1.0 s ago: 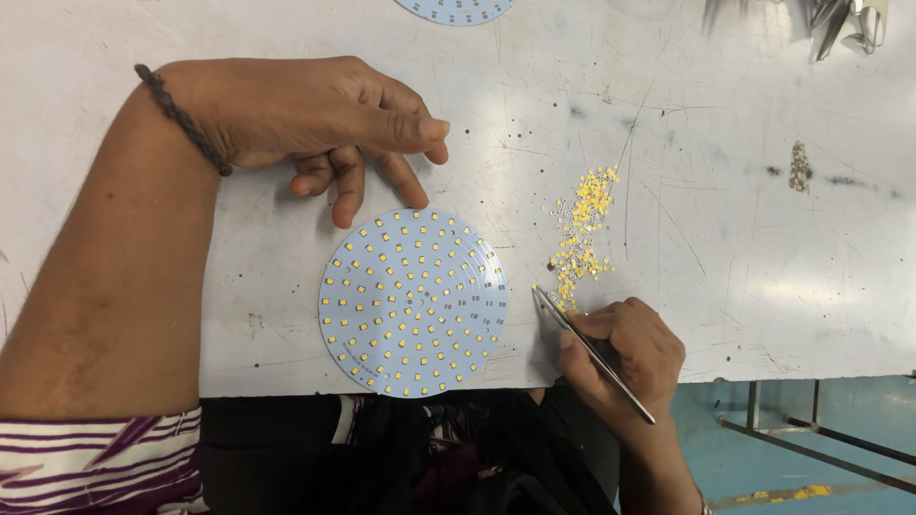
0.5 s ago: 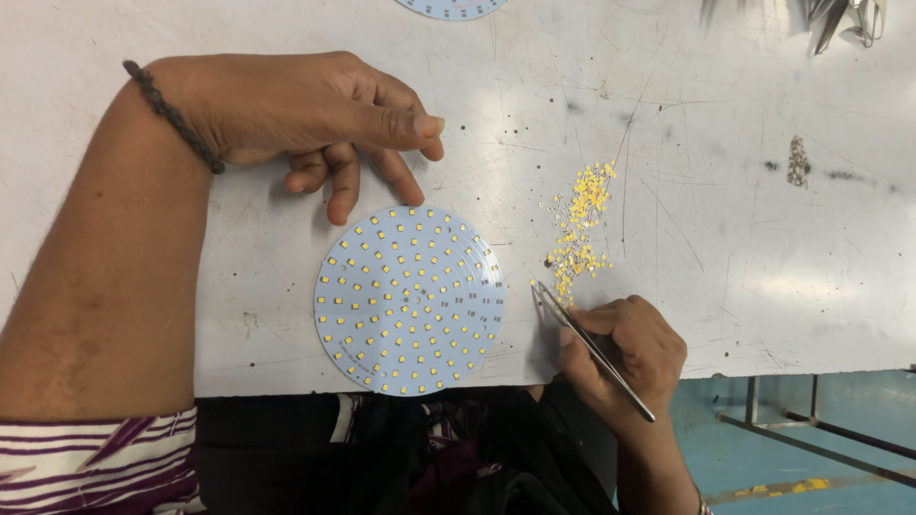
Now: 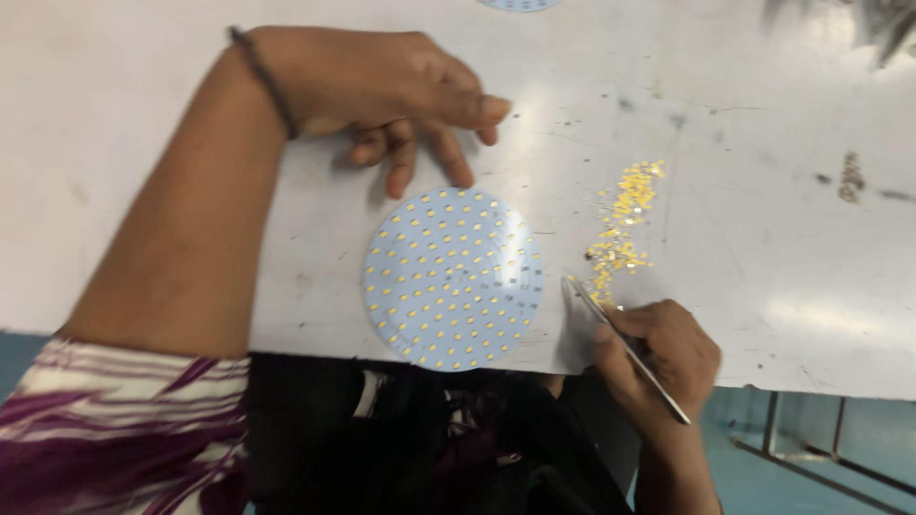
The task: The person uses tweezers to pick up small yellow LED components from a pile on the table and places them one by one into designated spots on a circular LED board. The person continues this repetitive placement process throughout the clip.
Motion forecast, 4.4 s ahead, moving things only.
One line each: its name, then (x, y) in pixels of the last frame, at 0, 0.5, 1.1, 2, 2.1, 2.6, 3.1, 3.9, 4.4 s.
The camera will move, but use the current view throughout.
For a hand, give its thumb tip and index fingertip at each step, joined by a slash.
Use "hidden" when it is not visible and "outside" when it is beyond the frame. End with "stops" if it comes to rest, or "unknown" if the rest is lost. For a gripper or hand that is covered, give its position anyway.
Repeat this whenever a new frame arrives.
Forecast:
metal tweezers: (630, 352) (562, 361) (537, 371) (651, 333) (651, 335) (655, 336) (660, 338) (551, 367) (678, 329)
round pale blue LED board with yellow chips: (452, 279) (431, 294) (433, 300) (429, 292) (430, 292) (432, 289) (432, 292) (433, 294) (420, 292)
left hand: (500, 118)/(476, 137) (514, 160)/(486, 167) (512, 172)/(480, 181) (520, 159)/(500, 179) (519, 159)/(499, 180) (515, 157)/(498, 178) (512, 160)/(496, 180) (505, 167)/(475, 182) (515, 163)/(488, 181)
right hand: (595, 325)/(612, 322) (525, 349)/(532, 336) (499, 357)/(509, 339) (618, 319)/(631, 305) (616, 320)/(629, 307) (622, 322)/(633, 312) (629, 324)/(638, 317) (512, 357)/(521, 337) (655, 309)/(657, 301)

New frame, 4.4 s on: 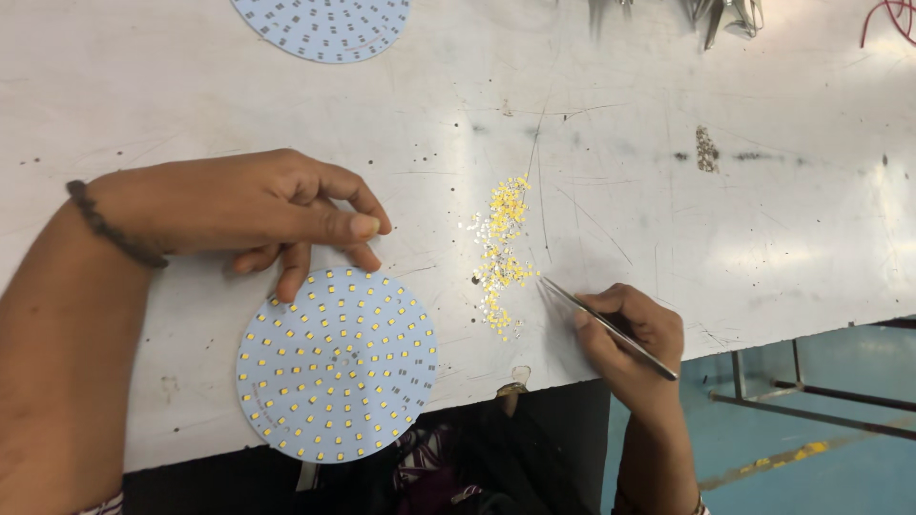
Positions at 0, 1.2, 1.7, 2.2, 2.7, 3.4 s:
metal tweezers: (608, 328) (487, 428) (573, 388) (589, 333) (585, 328) (576, 319)
round pale blue LED board with yellow chips: (336, 365) (336, 366) (341, 352) (343, 341) (337, 341) (331, 334)
left hand: (383, 226)/(379, 235) (368, 240)/(361, 233) (375, 215)/(369, 214) (371, 198)/(377, 199) (377, 203)/(374, 195) (354, 193)/(348, 170)
right hand: (583, 313)/(584, 304) (453, 413)/(464, 398) (525, 360)/(534, 355) (559, 319)/(563, 308) (555, 315)/(560, 302) (547, 312)/(544, 301)

